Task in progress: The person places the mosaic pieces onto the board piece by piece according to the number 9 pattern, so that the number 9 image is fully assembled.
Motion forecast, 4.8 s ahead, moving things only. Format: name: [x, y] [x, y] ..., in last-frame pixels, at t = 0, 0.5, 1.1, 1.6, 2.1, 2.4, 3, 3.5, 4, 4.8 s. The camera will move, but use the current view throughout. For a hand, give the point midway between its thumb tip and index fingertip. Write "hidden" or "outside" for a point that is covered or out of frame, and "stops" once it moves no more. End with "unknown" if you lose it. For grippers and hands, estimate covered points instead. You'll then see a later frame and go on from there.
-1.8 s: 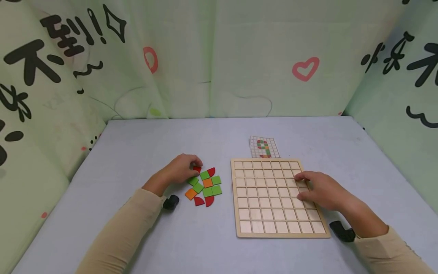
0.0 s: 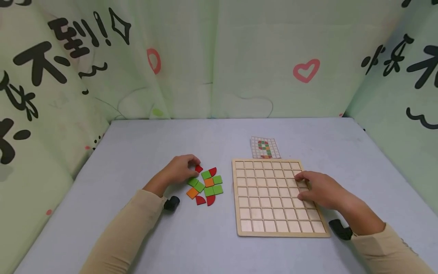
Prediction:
red quarter-circle mosaic piece: [199, 169] [199, 169] [198, 168] [198, 168] [204, 164] [209, 163] [220, 163] [230, 165] [241, 165] [253, 168]
left hand: [206, 168] [206, 169] [206, 169] [206, 168] [211, 164] [216, 162] [227, 163] [237, 164] [248, 164] [259, 166]

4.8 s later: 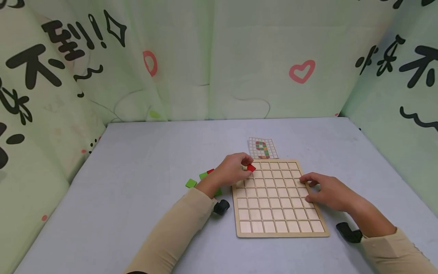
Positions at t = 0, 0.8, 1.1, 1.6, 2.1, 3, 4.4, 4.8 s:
red quarter-circle mosaic piece: [251, 168] [256, 170] [256, 171] [255, 173] [257, 173] stops
left hand: [257, 167] [262, 168] [262, 169] [261, 170] [261, 170] [262, 172] [255, 168] [240, 165]

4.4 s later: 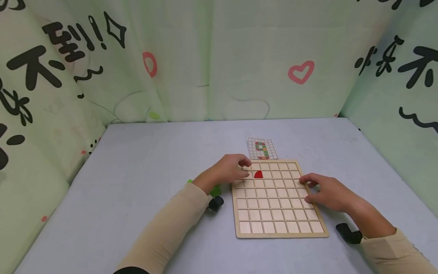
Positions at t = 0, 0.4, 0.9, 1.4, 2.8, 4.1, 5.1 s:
green square mosaic piece: hidden hidden hidden [205, 177] [204, 176] [203, 175] [213, 170]
left hand: [255, 169] [240, 165] [224, 167] [214, 172] [211, 174] [210, 173] [219, 168]

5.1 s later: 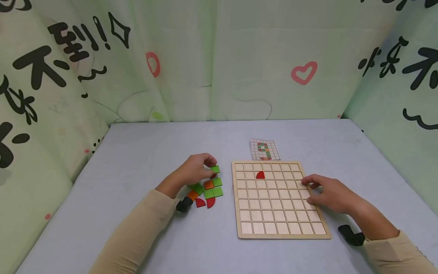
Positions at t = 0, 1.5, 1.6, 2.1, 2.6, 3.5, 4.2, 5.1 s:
green square mosaic piece: [215, 170] [252, 167] [255, 167] [259, 168] [263, 169] [267, 171] [269, 174] [270, 175]
left hand: [221, 168] [257, 166] [259, 166] [264, 167] [268, 167] [271, 168] [274, 172] [274, 172]

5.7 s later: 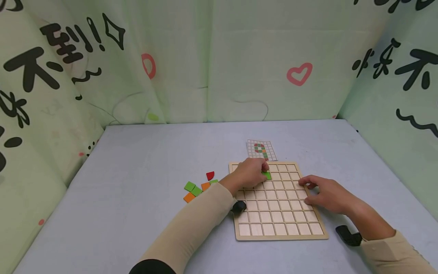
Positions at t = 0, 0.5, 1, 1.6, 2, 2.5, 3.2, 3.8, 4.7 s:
left hand: [272, 173] [271, 173] [271, 173] [272, 173] [272, 173] [269, 171] [252, 167] [230, 168] [221, 173]

